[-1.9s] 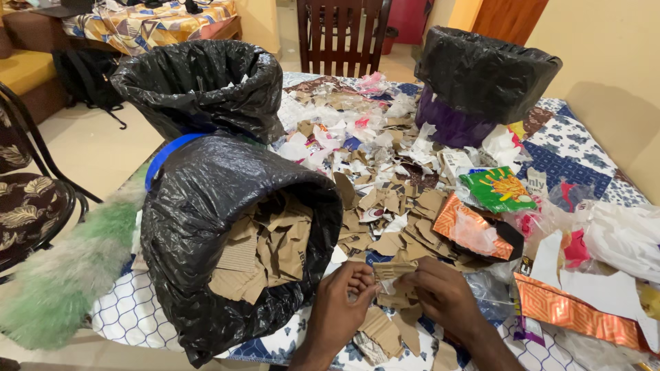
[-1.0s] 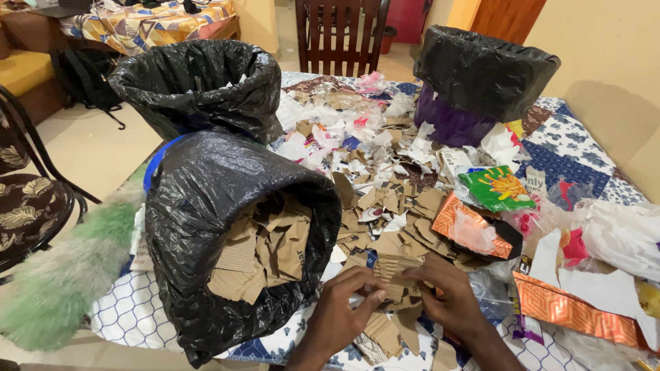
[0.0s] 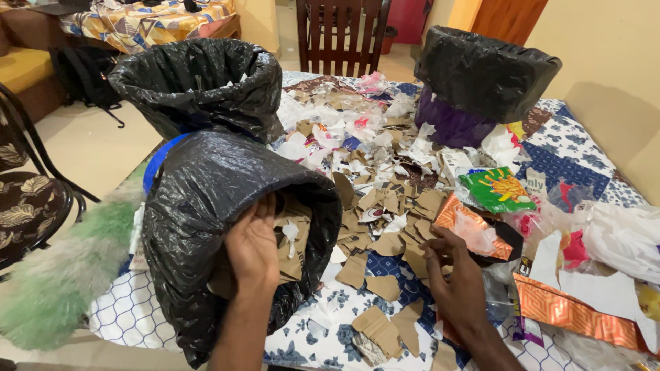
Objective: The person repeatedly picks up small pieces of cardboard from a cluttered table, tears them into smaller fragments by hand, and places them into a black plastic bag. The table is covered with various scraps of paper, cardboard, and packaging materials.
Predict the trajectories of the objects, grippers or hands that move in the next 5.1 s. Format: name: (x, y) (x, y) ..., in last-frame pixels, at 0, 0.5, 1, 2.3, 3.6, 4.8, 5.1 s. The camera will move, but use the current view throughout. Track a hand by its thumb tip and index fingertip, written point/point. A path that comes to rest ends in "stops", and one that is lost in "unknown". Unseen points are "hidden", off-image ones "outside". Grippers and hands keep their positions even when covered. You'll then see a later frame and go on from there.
flat brown cardboard scrap: (387, 244) (387, 244) (387, 244) (406, 256) (371, 260) (271, 210) hidden
left hand: (247, 204)/(247, 184) (313, 242)/(322, 240) (390, 275)/(383, 250) (383, 272)/(390, 266) (358, 260)/(360, 267) (270, 217)/(268, 221) (284, 232)/(275, 214)
right hand: (427, 254)/(437, 230) (403, 268)/(417, 237) (417, 259)/(418, 247) (423, 254)/(423, 251) (409, 272)/(411, 246) (431, 256)/(427, 234) (436, 249)/(436, 227)

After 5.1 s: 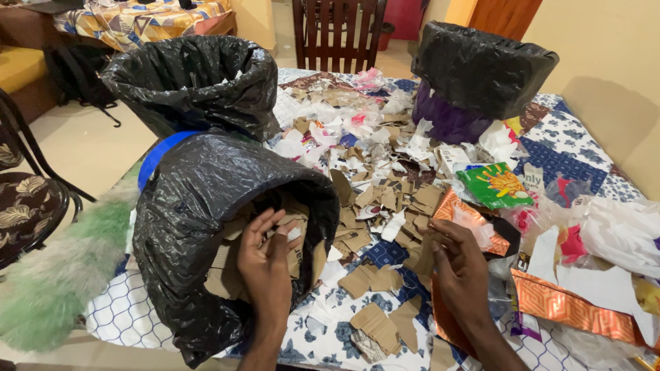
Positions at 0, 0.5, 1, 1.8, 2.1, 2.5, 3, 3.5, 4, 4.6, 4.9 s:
small cardboard scrap: (358, 280) (358, 280) (361, 268) (376, 276) (368, 272) (290, 230) hidden hidden hidden hidden hidden
left hand: (282, 231)/(273, 213) (368, 300)/(358, 261) (359, 281)/(358, 272) (361, 278)/(367, 253) (349, 272)/(348, 263) (285, 254)/(276, 239) (250, 216)/(243, 202) (261, 216)/(260, 205) (320, 267)/(296, 245) (368, 249)/(343, 216) (381, 244)/(337, 204)
right hand: (434, 248)/(434, 226) (410, 262)/(418, 227) (414, 261)/(418, 231) (401, 282)/(395, 270) (397, 281)/(397, 261) (405, 276)/(402, 258) (416, 256)/(414, 244) (417, 255)/(417, 241) (415, 256)/(415, 241) stops

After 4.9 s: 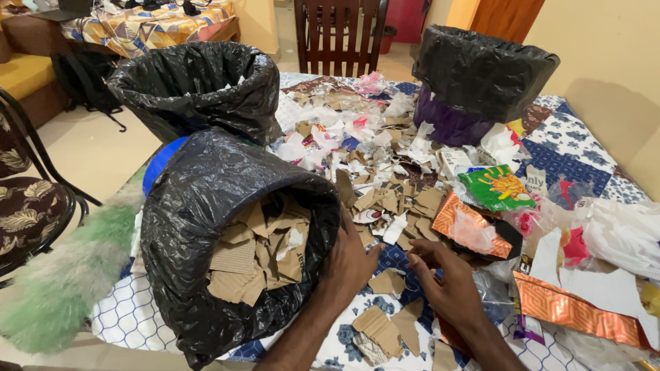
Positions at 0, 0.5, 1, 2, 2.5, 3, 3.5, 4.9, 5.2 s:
orange patterned foil piece: (452, 335) (452, 335) (452, 335) (452, 335) (452, 335) (452, 335) (452, 335) (475, 287) (530, 216)
heap of cardboard scraps: (399, 209) (399, 209) (394, 217) (394, 253) (400, 279) stops
left hand: (381, 247)/(337, 207) (363, 253)/(353, 221) (372, 255)/(342, 220) (377, 301)/(370, 287) (390, 368)/(373, 298) (388, 346)/(376, 296) (378, 332)/(361, 281) (382, 330)/(374, 300) (382, 328)/(374, 300)
right hand: (413, 261)/(415, 244) (410, 263)/(410, 255) (373, 189)/(387, 185) (408, 223)/(404, 209) (435, 262)/(420, 227) (489, 358)/(443, 329) (484, 361)/(437, 337) (484, 279)/(488, 253) (497, 249)/(520, 219)

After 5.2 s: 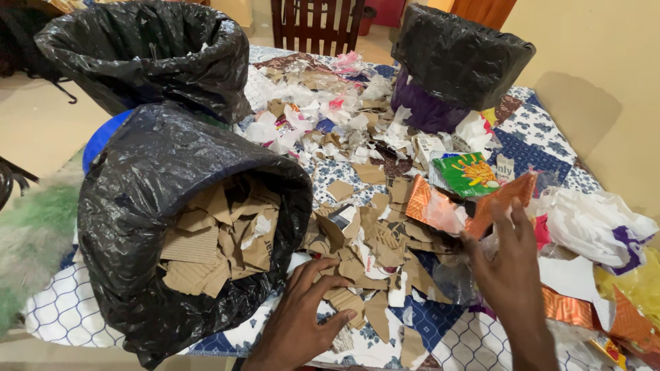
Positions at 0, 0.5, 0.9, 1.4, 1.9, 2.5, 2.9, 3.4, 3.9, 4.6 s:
orange patterned foil piece: (502, 203) (487, 215) stops
printed torn cardboard scrap: hidden hidden (346, 218) (370, 213) (391, 206) (347, 248) (330, 258) (215, 215) hidden hidden
left hand: (351, 316)/(344, 287) (349, 316)/(342, 285) (348, 315)/(341, 289) (345, 309)/(340, 292) (341, 305)/(335, 300) (340, 276)/(344, 263) (315, 260)/(321, 258) (198, 226)/(207, 226) (187, 226)/(203, 215) (278, 244)/(300, 246)
right hand: (467, 236)/(491, 206) (344, 250)/(356, 209) (349, 232)/(356, 223) (376, 220)/(386, 191) (416, 201)/(414, 195) (364, 243)/(369, 238) (378, 232)/(368, 228) (378, 223)/(372, 226) (383, 217)/(379, 216) (372, 227)/(375, 214)

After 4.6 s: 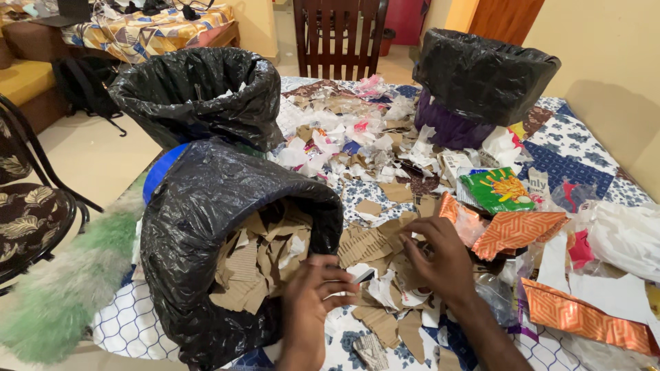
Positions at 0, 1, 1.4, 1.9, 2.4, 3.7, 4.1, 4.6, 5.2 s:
ribbed cardboard strip: (364, 245) (382, 232) (366, 261) (285, 230) (286, 223) (273, 224) (273, 224) hidden hidden
wide brown cardboard scrap: hidden hidden hidden (384, 238) (381, 243) (379, 249) (372, 256) (272, 232) (295, 250)
left hand: (315, 259)/(334, 261) (372, 285)/(363, 257) (354, 286)/(354, 275) (289, 263)/(281, 247) (289, 235)/(270, 218) (363, 279)/(347, 251) (352, 284)/(353, 275) (290, 259)/(276, 241) (279, 221)/(280, 207)
right hand: (403, 242)/(405, 230) (411, 234)/(413, 216) (392, 264)/(390, 242) (415, 236)/(408, 228) (403, 238)/(410, 221) (412, 240)/(413, 221) (408, 250)/(405, 232) (417, 241)/(407, 228) (418, 237)/(411, 220)

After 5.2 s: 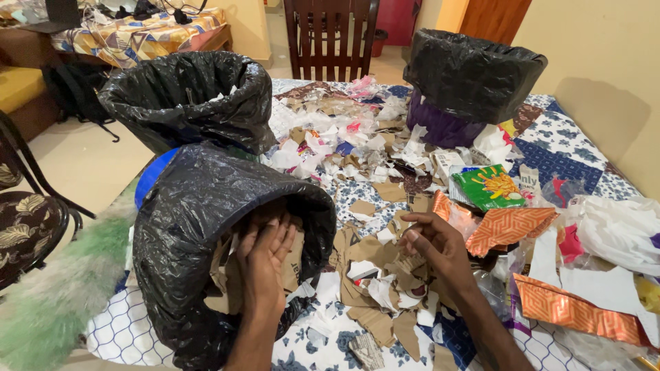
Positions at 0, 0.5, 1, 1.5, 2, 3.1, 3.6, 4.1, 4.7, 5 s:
plain brown cardboard scrap: (371, 251) (371, 251) (365, 251) (382, 237) (378, 246) (273, 216) hidden hidden hidden hidden
small brown cardboard scrap: hidden hidden hidden hidden hidden (357, 257) (357, 257) (357, 257) (361, 251) (372, 238)
left hand: (272, 224)/(274, 210) (284, 241)/(288, 232) (365, 287)/(358, 270) (369, 292)/(364, 272) (363, 291)/(359, 274) (275, 227)/(282, 223) (276, 240)/(276, 226) (364, 305)/(361, 286) (368, 312)/(369, 276) (373, 315)/(372, 281)
right hand: (411, 236)/(404, 220) (393, 245)/(395, 227) (379, 264)/(384, 243) (405, 236)/(407, 231) (400, 239)/(399, 236) (418, 229)/(409, 232) (417, 227)/(413, 222) (372, 268)/(369, 239) (382, 256)/(379, 235) (400, 239)/(400, 232)

